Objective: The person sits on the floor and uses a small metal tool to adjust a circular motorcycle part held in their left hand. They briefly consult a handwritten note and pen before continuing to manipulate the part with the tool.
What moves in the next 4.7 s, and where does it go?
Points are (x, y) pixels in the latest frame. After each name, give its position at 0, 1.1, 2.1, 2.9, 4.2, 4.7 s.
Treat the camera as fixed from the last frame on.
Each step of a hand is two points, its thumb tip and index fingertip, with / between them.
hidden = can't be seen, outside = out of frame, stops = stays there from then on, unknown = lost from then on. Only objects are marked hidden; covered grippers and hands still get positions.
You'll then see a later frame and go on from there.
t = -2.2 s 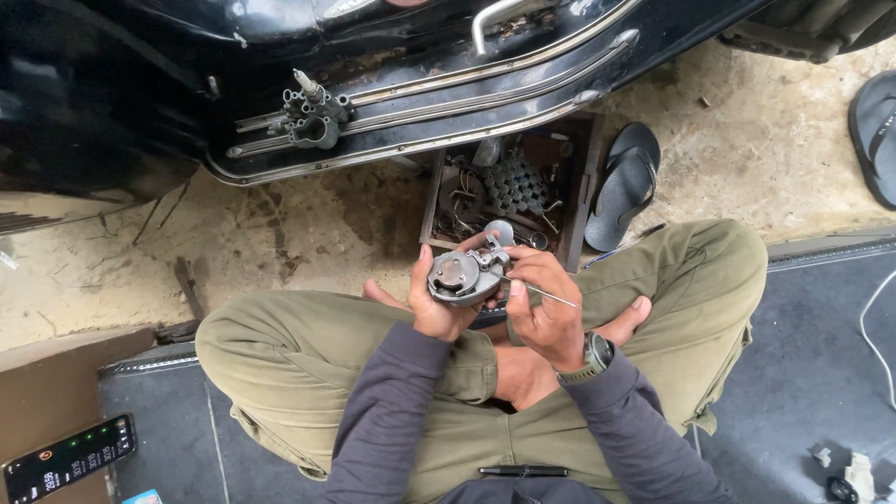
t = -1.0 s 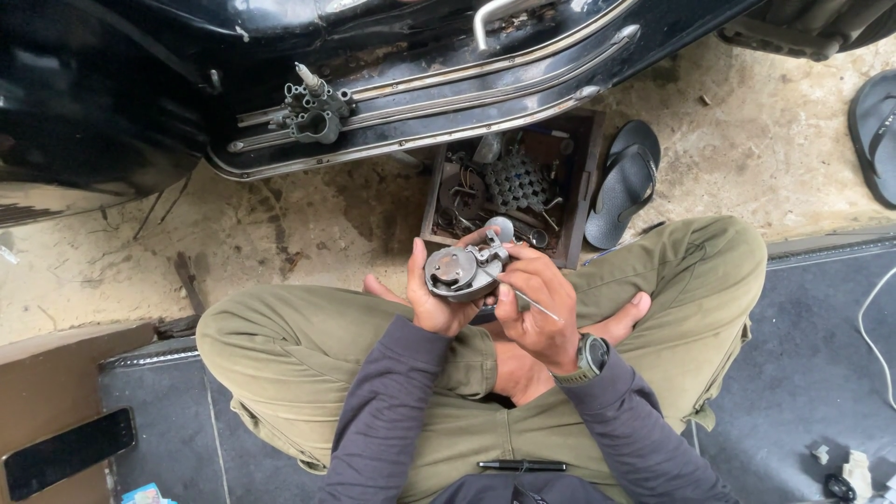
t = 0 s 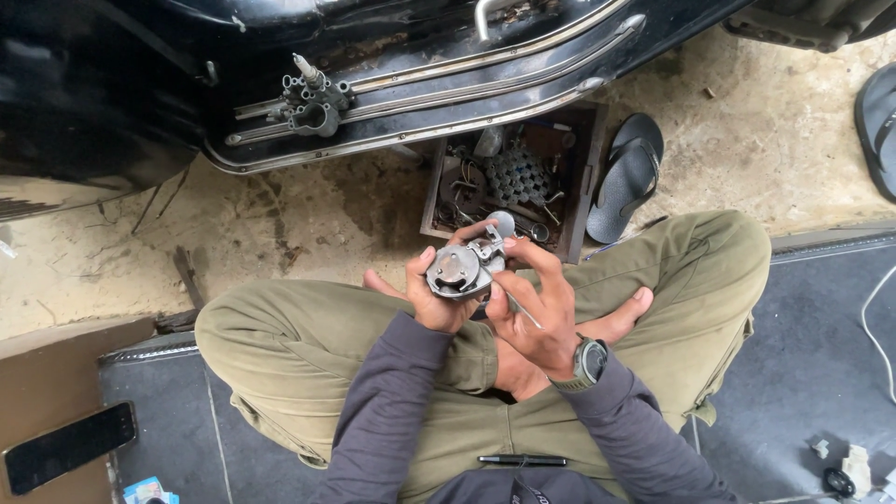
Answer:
left hand: (427, 248)/(494, 215) (423, 268)/(467, 214) (424, 266)/(451, 238) (425, 269)/(460, 238) stops

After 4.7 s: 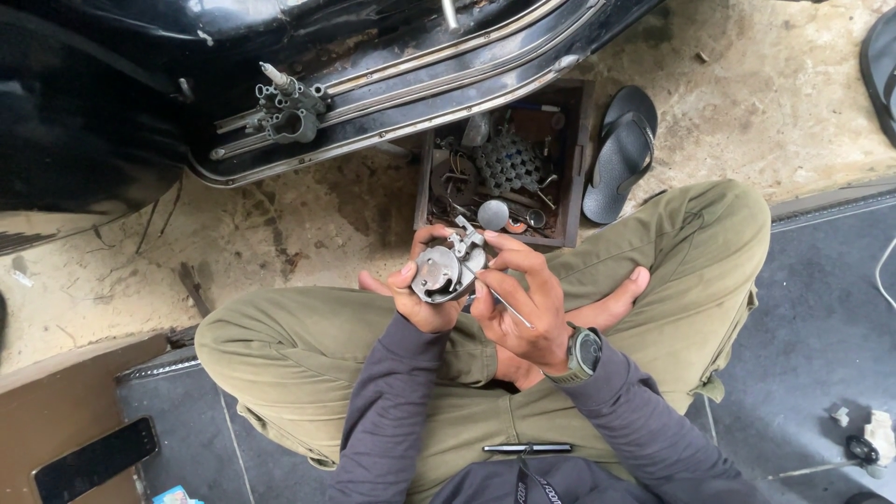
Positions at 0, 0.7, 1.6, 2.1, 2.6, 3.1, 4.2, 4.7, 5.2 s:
round grey metal motorcycle part: (447, 267) (446, 266) (450, 271) (450, 280) (422, 272) (384, 304) (443, 261) (440, 271) (431, 266)
thin metal rod tool: (500, 298) (495, 305) (503, 312) (544, 324) (602, 269) hidden hidden hidden hidden
white handwritten note: hidden hidden hidden hidden outside outside hidden (741, 385) (552, 323)
left hand: (410, 265)/(442, 230) (410, 265)/(440, 229) (412, 270)/(445, 231) (405, 279)/(450, 241) (384, 280)/(416, 237) (343, 309)/(379, 274) (399, 251)/(443, 225) (403, 261)/(444, 243) (392, 254)/(432, 228)
right hand: (481, 280)/(479, 275) (475, 282)/(476, 277) (485, 290)/(483, 285) (514, 310)/(519, 302) (588, 259)/(565, 235) (768, 325)/(740, 315) unknown

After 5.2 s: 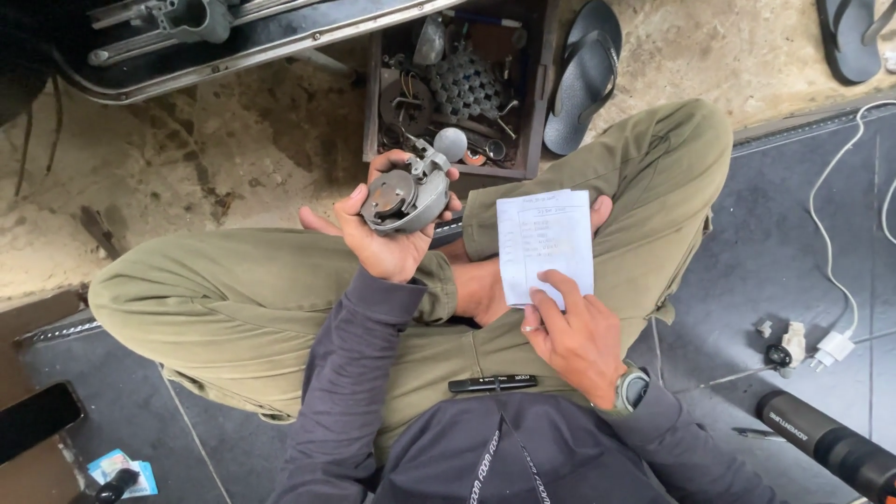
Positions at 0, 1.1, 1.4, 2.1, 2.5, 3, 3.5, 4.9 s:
round grey metal motorcycle part: (406, 196) (421, 193) (431, 197) (435, 200) (436, 200) (434, 201) (450, 205) (453, 204)
thin metal rod tool: hidden (643, 197) (616, 193) (561, 166) (556, 151) (566, 149) (541, 168) hidden
white handwritten note: (545, 248) (533, 244) (533, 244) (533, 244) (533, 244) (533, 244) (528, 244) (524, 240)
left hand: (362, 182)/(405, 153) (380, 182)/(427, 158) (388, 187)/(437, 164) (388, 184)/(440, 159) (392, 183)/(443, 160) (394, 183)/(442, 161) (415, 185)/(459, 171) (420, 183)/(463, 172)
right hand: (537, 306)/(539, 293) (679, 163)/(614, 165) (639, 165)/(591, 166) (548, 163)/(530, 152) (571, 135)/(545, 130) (581, 135)/(554, 141) (541, 168)/(529, 156) (532, 183)/(522, 169)

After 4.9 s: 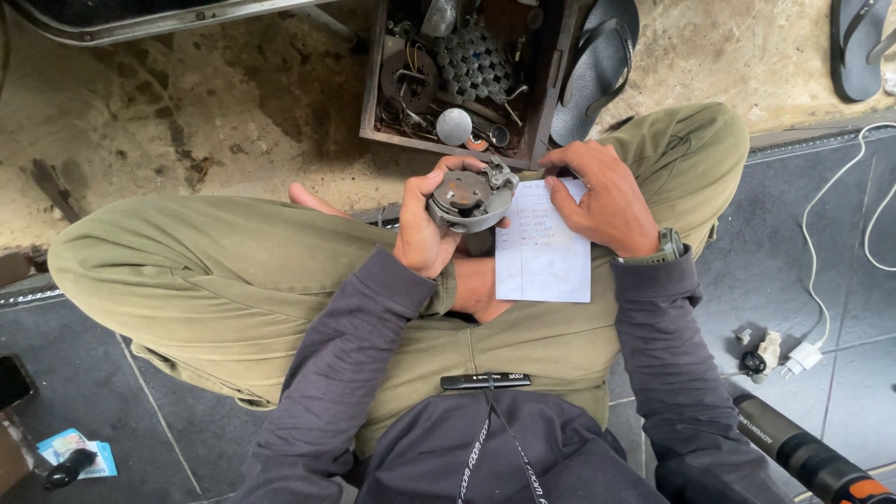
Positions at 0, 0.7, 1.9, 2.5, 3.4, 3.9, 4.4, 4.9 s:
thin metal rod tool: hidden (571, 148) (639, 152) (679, 148) (668, 165) (612, 150) (610, 145) (606, 141)
white handwritten note: (543, 241) (552, 241) (561, 229) (556, 228) (558, 233) (566, 235) stops
left hand: (438, 172)/(483, 164) (439, 172)/(488, 161) (437, 179)/(495, 165) (437, 181)/(493, 165) (433, 175)/(494, 158) (441, 179)/(502, 164) stops
right hand: (549, 180)/(540, 164) (561, 168)/(551, 156) (595, 153)/(594, 138) (675, 154)/(652, 131) (670, 172)/(648, 136) (612, 152)/(587, 129) (610, 151)/(585, 124) (591, 161)/(580, 121)

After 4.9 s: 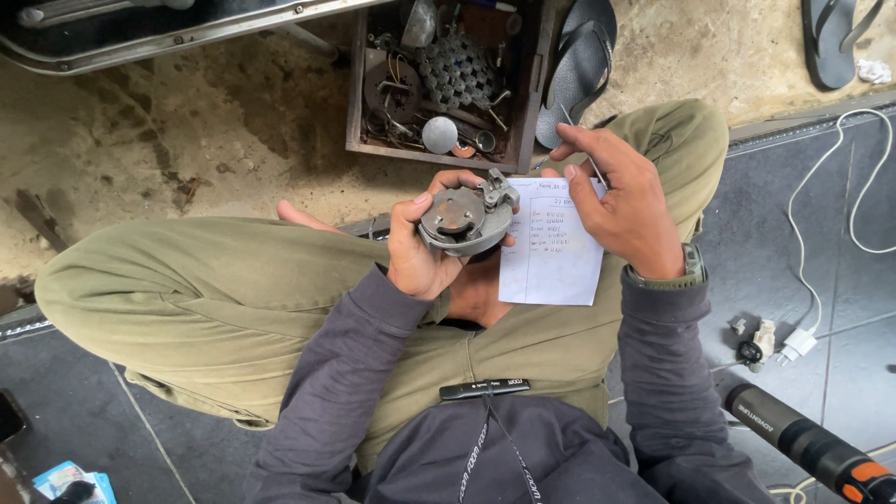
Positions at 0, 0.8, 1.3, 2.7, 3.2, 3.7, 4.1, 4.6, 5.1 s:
round grey metal motorcycle part: (466, 217) (468, 219) (468, 217) (456, 217) (456, 216) (455, 216) (458, 215) (414, 203) (414, 204)
thin metal rod tool: (584, 146) (616, 144) (692, 149) (692, 169) (691, 168) (693, 167) (719, 154) (495, 233) (478, 236)
white handwritten note: (552, 241) (579, 243) (634, 242) (636, 245) (635, 244) (632, 239) stops
left hand: (425, 194)/(483, 177) (430, 196)/(483, 181) (431, 197)/(479, 189) (417, 197)/(466, 186) (416, 198)/(465, 186) (416, 198)/(464, 184) (418, 199)/(466, 185) (363, 191)/(417, 163) (366, 188)/(415, 163)
right hand: (571, 166)/(557, 127) (597, 168)/(590, 125) (669, 171)/(670, 126) (677, 190)/(668, 153) (676, 191)/(667, 151) (675, 188)/(667, 149) (690, 178)/(699, 129) (497, 239)/(472, 208) (477, 237)/(460, 211)

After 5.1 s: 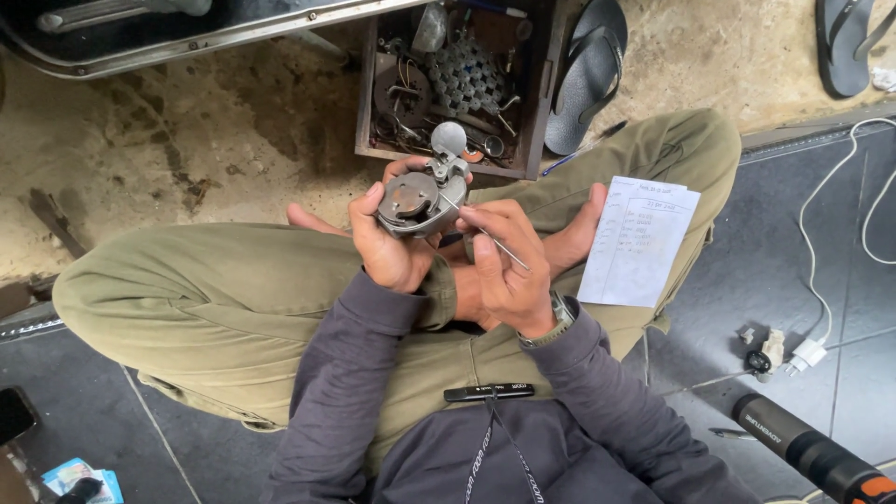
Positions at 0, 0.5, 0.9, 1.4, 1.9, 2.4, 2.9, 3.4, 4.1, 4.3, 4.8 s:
round grey metal motorcycle part: (421, 199) (422, 199) (432, 206) (449, 210) (446, 206) (444, 205) (442, 207) (440, 202) stops
thin metal rod tool: (484, 231) (502, 215) (526, 210) (496, 208) (490, 206) (488, 206) (486, 210) (485, 203) stops
clear grey pen: (732, 434) (732, 434) (732, 434) (732, 434) (732, 434) (747, 421) (705, 352) (802, 289) (847, 280) (836, 282) (834, 273)
left hand: (374, 182)/(423, 158) (375, 180)/(427, 159) (386, 194)/(437, 168) (401, 194)/(457, 167) (404, 192)/(451, 169) (404, 192)/(451, 168) (398, 191)/(445, 172) (397, 189)/(448, 167) (398, 189)/(449, 166) (397, 187)/(447, 164) (390, 183)/(440, 164)
right hand: (483, 231)/(467, 205) (510, 217)/(495, 186) (522, 203)/(531, 162) (549, 277)/(579, 225) (720, 422)/(726, 425) (723, 420)/(718, 445) (671, 365)/(687, 350) (729, 292)/(759, 285) (761, 278)/(791, 249) (751, 285)/(744, 256) (729, 276)/(701, 249)

